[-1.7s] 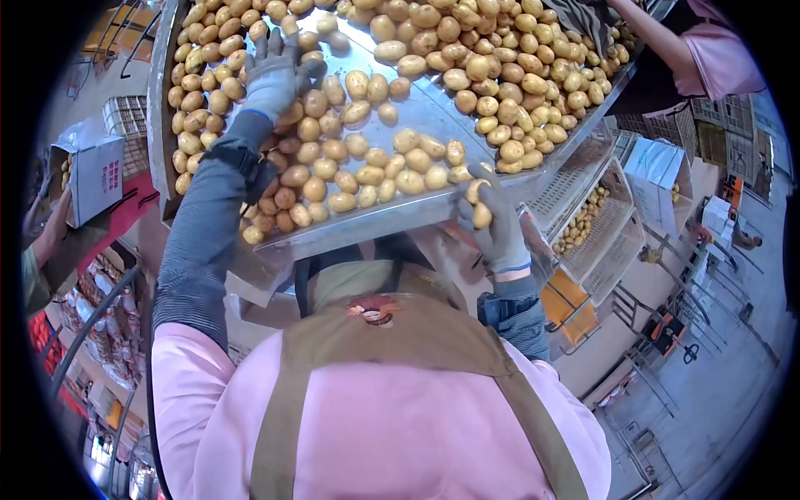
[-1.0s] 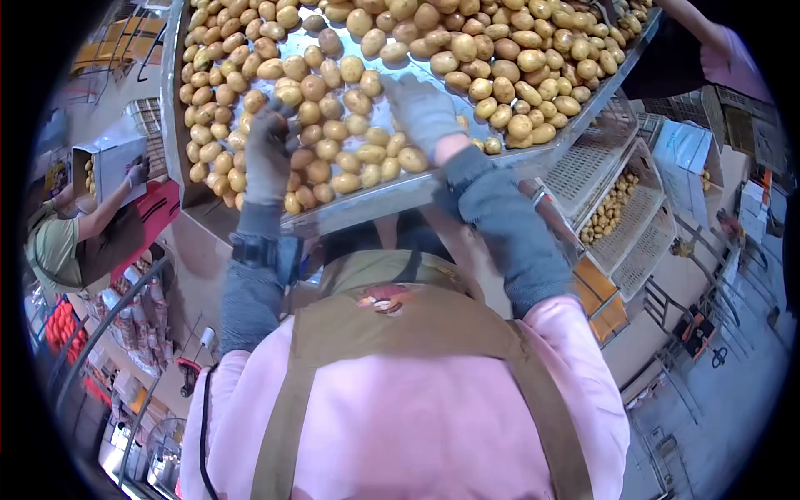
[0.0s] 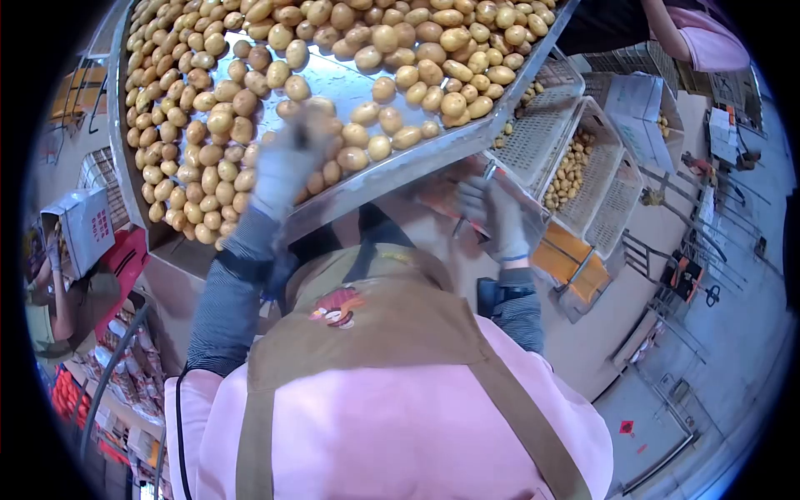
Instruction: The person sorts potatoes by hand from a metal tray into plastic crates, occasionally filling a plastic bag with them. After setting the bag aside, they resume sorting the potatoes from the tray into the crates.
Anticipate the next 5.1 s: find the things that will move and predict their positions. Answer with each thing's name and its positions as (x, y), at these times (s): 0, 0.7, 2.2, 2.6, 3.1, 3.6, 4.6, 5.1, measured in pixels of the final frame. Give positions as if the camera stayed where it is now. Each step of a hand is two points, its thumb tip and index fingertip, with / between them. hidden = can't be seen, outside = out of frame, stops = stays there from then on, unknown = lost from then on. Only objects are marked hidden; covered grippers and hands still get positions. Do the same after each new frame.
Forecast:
left hand: (327, 132)/(314, 113) (363, 101)/(369, 79) (466, 177)/(483, 150) (447, 166)/(462, 142) (431, 164)/(443, 135) (455, 173)/(462, 142) (437, 169)/(451, 138) (438, 174)/(445, 136)
right hand: (478, 200)/(475, 184) (436, 91)/(447, 87) (505, 216)/(505, 212) (465, 197)/(461, 199) (433, 180)/(431, 182) (452, 191)/(449, 193) (438, 162)/(439, 162) (435, 182)/(435, 184)

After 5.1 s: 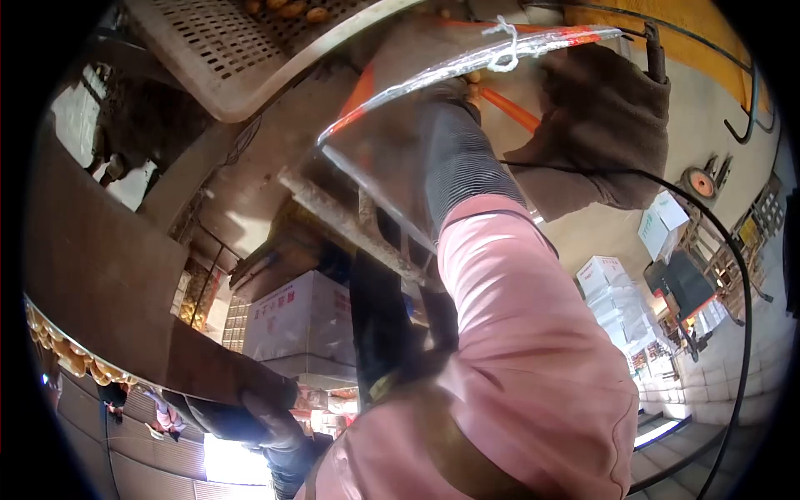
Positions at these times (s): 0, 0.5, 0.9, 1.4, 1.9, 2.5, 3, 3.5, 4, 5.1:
pair of small round potatoes: hidden hidden (489, 239) outside (521, 166) hidden hidden hidden hidden hidden
left hand: (249, 407)/(183, 400) (240, 402)/(185, 388) (242, 419)/(190, 433) (250, 422)/(193, 445) (237, 415)/(185, 434) (246, 392)/(208, 390) (257, 393)/(224, 391) (234, 395)/(191, 401) (238, 427)/(182, 435) (271, 415)/(271, 410)
right hand: (416, 74)/(421, 71) (434, 94)/(442, 95) (447, 263)/(433, 152) unknown

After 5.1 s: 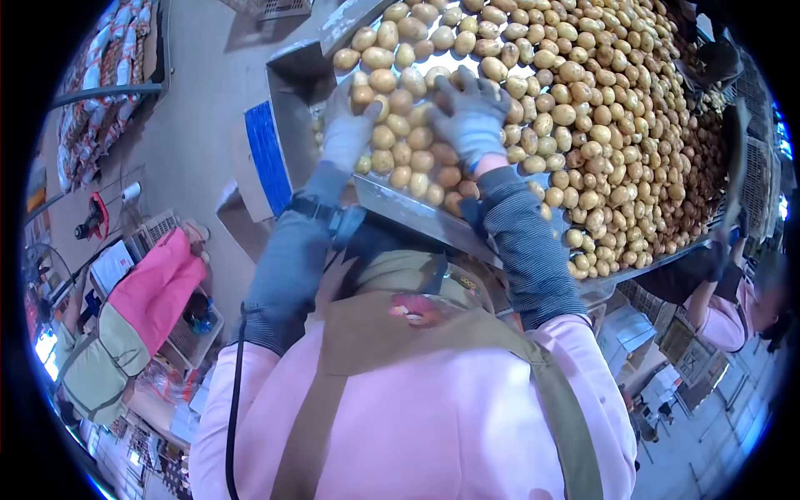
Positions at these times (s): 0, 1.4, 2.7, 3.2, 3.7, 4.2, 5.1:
handful of large oval potatoes: hidden hidden hidden hidden (534, 185) (530, 204) (572, 305)
left hand: (374, 102)/(354, 82) (344, 129)/(349, 120) (368, 116)/(355, 95) (415, 38)/(416, 25) outside (526, 140)/(535, 130) (585, 231)/(590, 231)
right hand: (446, 107)/(454, 86) (452, 108)/(460, 90) (460, 129)/(466, 97) (498, 166)/(508, 136) (527, 177)/(528, 167) (541, 198)/(548, 178) (570, 291)/(584, 284)

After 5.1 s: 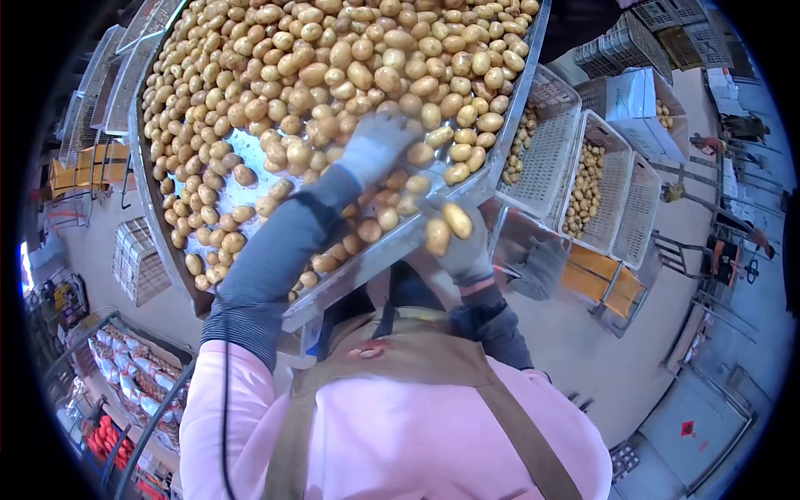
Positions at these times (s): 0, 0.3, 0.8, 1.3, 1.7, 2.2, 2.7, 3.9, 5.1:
handful of large oval potatoes: (446, 229) (478, 221) (430, 190) (408, 220) (424, 211) (476, 185) (460, 169) (477, 184) hidden
left hand: (400, 149)/(405, 140) (379, 89)/(372, 76) (356, 128)/(351, 95) (386, 161)/(394, 133) (406, 155)/(412, 133) (417, 150)/(414, 131) (482, 51)/(476, 30) (404, 128)/(416, 103) (405, 180)/(434, 175)
right hand: (424, 226)/(430, 200) (456, 220)/(472, 197) (422, 185)/(415, 160) (409, 194)/(402, 177) (414, 201)/(409, 195) (451, 183)/(465, 163) (448, 163)/(449, 148) (470, 188)/(465, 178) (690, 149)/(682, 139)

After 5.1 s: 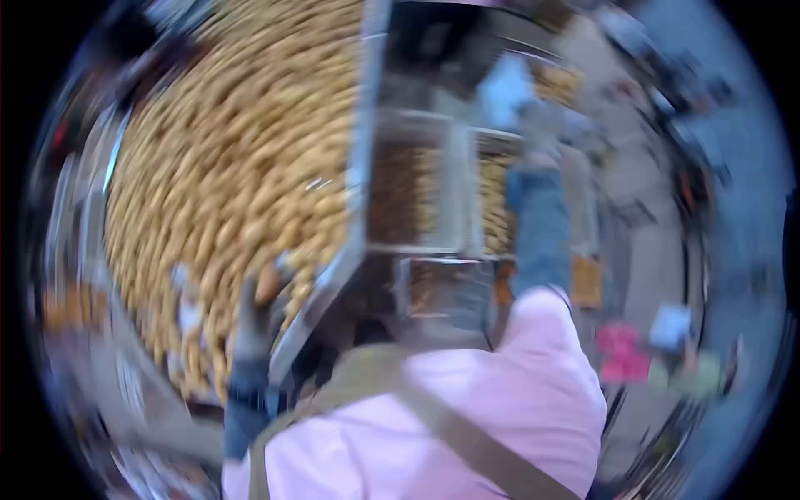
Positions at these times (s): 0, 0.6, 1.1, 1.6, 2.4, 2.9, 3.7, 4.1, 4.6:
left hand: (249, 280)/(277, 267) (217, 360)/(240, 351) (224, 341)/(247, 336) (230, 414)/(226, 410) (201, 405)/(203, 394) (204, 407)/(204, 395) (202, 385)/(194, 380) (215, 410)/(215, 401) (222, 400)/(214, 402)
right hand: (543, 106)/(535, 102) (237, 374)/(217, 350) (555, 117)/(553, 117) (271, 301)/(261, 287) (225, 337)/(212, 339) (176, 328)/(176, 327) (390, 241)/(396, 234) (240, 381)/(220, 377) (210, 387)/(193, 384)

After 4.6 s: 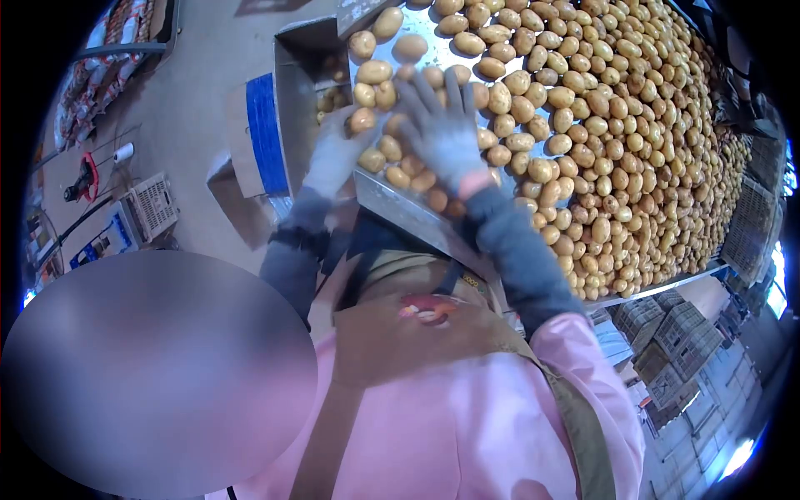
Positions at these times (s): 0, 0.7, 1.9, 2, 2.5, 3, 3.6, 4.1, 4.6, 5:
left hand: (370, 132)/(355, 106) (387, 172)/(375, 145) (381, 112)/(387, 91) (372, 124)/(369, 101) (411, 190)/(388, 170) (443, 196)/(442, 172) (403, 175)/(409, 153) (355, 86)/(355, 78) (375, 40)/(334, 41) (354, 75)/(338, 62)
right hand: (406, 122)/(407, 86) (551, 318)/(556, 324) (453, 224)/(464, 192) (424, 183)/(431, 146) (465, 165)/(469, 134) (490, 225)/(497, 200) (496, 226)/(517, 202) (387, 127)/(387, 93) (469, 63)/(478, 40) (450, 145)/(458, 113)

